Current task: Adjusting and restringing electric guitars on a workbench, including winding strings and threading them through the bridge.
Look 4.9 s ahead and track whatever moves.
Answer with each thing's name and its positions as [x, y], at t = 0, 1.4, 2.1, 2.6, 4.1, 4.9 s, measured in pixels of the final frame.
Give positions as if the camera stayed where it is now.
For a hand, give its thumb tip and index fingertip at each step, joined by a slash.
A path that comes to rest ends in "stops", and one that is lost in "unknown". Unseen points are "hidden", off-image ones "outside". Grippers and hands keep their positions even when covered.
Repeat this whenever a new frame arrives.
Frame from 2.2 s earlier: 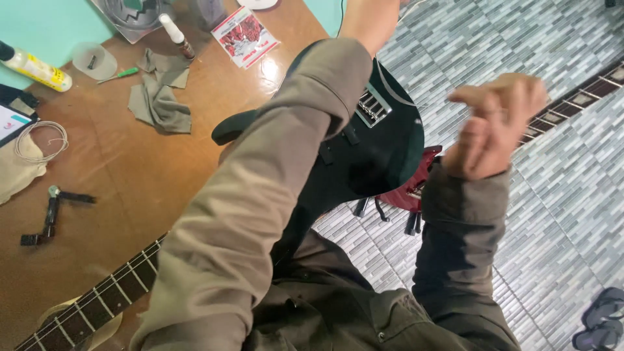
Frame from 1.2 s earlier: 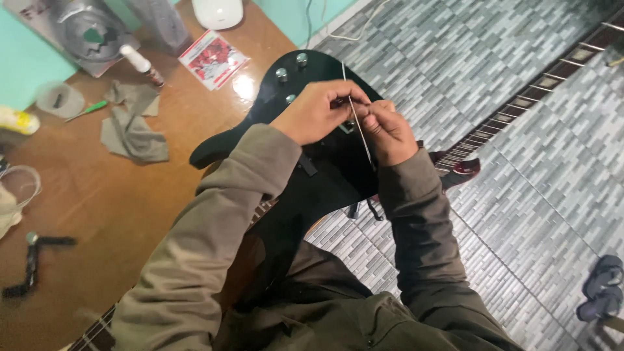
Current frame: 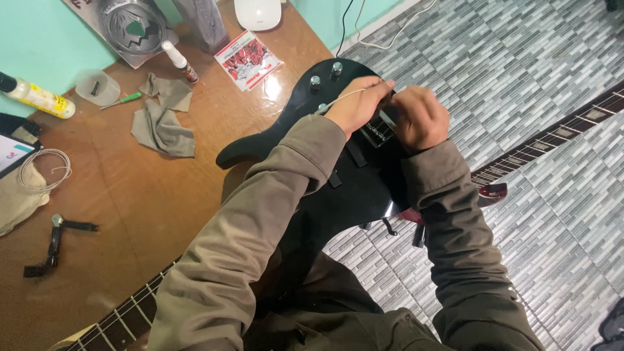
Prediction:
silver bass string: [351, 93] [384, 100] [379, 111] stops
left hand: [394, 86]/[391, 101] [379, 99]/[373, 109] [361, 106]/[362, 112] [363, 119]/[365, 119] [372, 149]/[373, 122] [366, 133]/[368, 121]
right hand: [400, 98]/[389, 98] [398, 94]/[386, 97] [385, 102]/[385, 102] [388, 109]/[389, 110] [394, 107]/[395, 110] [403, 117]/[384, 109]

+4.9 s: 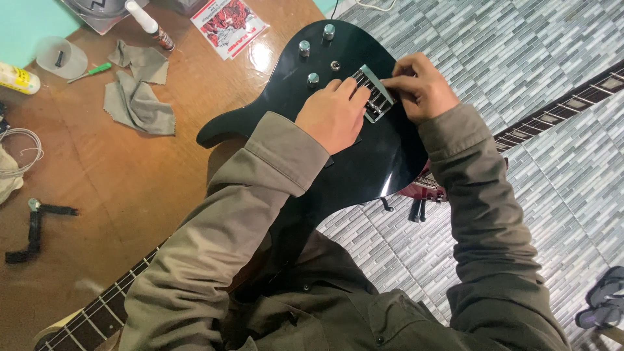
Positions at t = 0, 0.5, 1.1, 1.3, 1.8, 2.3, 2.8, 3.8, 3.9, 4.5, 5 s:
silver bass string: [378, 86] [386, 88] [388, 78] [388, 80] [403, 77] [359, 107] [316, 153] [281, 186] [239, 191] [206, 236] [92, 290]
left hand: [363, 109]/[365, 95] [351, 94]/[365, 93] [368, 95]/[381, 88] [358, 91]/[381, 87] [371, 91]/[385, 83] [348, 92]/[362, 99] [244, 144]/[260, 147] [230, 230]/[217, 234] [158, 226]/[165, 227] [132, 235]/[153, 216] outside
right hand: [403, 90]/[383, 82] [410, 81]/[393, 82] [406, 76]/[397, 76] [395, 76]/[396, 75] [392, 75]/[385, 77] [378, 94]/[374, 77] [379, 94]/[371, 82] [260, 214]/[255, 203] [300, 164]/[297, 163] [261, 203]/[264, 200] [188, 225]/[187, 224]

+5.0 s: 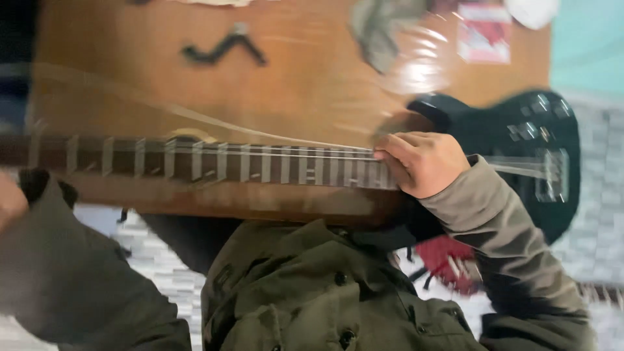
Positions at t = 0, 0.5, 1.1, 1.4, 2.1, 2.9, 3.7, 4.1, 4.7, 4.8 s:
silver bass string: [263, 134] [78, 164] outside outside [24, 167] [36, 168] [74, 183] [83, 182] [68, 187] [71, 186]
left hand: [10, 149]/[19, 118] outside outside outside outside outside outside outside outside outside
right hand: [383, 151]/[383, 150] [149, 158]/[159, 153] outside outside outside outside outside outside outside outside

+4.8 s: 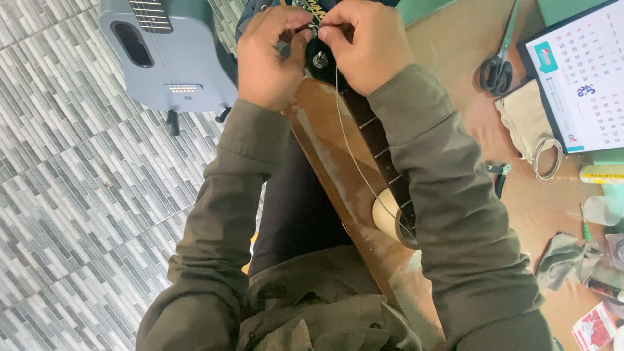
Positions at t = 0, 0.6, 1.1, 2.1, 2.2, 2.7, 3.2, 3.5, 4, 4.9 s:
silver bass string: [349, 151] [334, 151] [359, 163] [320, 31] [321, 28] [326, 32] [326, 34] [324, 37] [326, 35] [330, 35]
left hand: [301, 31]/[308, 23] [291, 32]/[298, 21] [277, 32]/[272, 48] [272, 51]/[275, 61] [271, 49]/[266, 27] [276, 54]/[276, 57] [273, 57]/[292, 58] [278, 49]/[271, 70] [271, 45]/[276, 72] [279, 50]/[277, 63]
right hand: [322, 27]/[323, 35] [321, 56]/[327, 54] [329, 74]/[333, 55] [335, 57]/[319, 29] [340, 56]/[317, 21] [346, 47]/[317, 23] [343, 58]/[327, 39] [336, 60]/[325, 41] [337, 58]/[327, 37] [339, 56]/[332, 34]

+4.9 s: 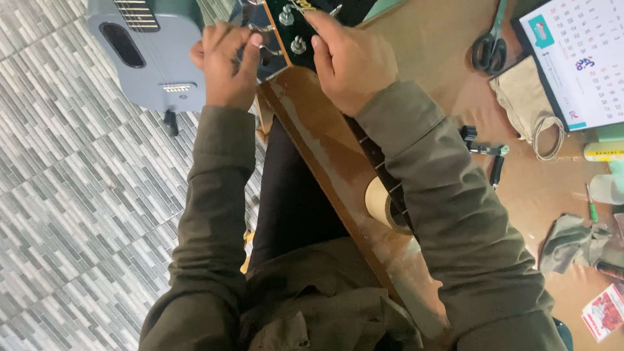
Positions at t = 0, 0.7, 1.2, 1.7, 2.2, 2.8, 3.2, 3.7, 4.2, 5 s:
left hand: [258, 37]/[258, 52] [252, 29]/[265, 31] [258, 28]/[262, 20] [250, 27]/[263, 21] [253, 31]/[268, 23] [245, 26]/[245, 53] [254, 24]/[260, 16] [261, 30]/[265, 21] [250, 17]/[254, 36] [257, 42]/[270, 40]
right hand: [315, 39]/[308, 16] [312, 40]/[306, 30] [314, 43]/[309, 33] [316, 41]/[308, 28] [313, 44]/[311, 35] [322, 43]/[310, 37] [324, 43]/[311, 35] stops

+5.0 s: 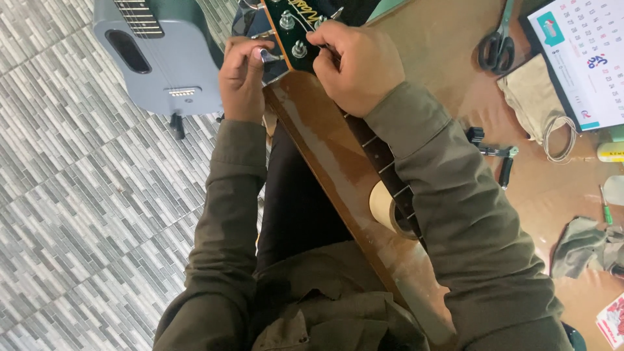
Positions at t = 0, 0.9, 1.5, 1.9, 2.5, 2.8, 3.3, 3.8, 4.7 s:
silver bass string: [305, 29] [306, 26] [305, 25] [308, 30] [336, 64] [337, 64] [334, 73] [338, 71] [338, 68]
left hand: [258, 49]/[271, 46] [254, 55]/[267, 60] [255, 48]/[258, 70] [253, 29]/[267, 23] [249, 56]/[264, 49] [257, 47]/[268, 42] [256, 37]/[269, 27] [253, 49]/[256, 71] [252, 34]/[266, 25]
right hand: [321, 50]/[310, 37] [323, 50]/[311, 38] [320, 51]/[308, 35] [328, 57]/[314, 45] [359, 105]/[350, 89] [361, 104]/[353, 90] [359, 108]/[349, 91] [361, 106]/[350, 90] [363, 103]/[350, 87]

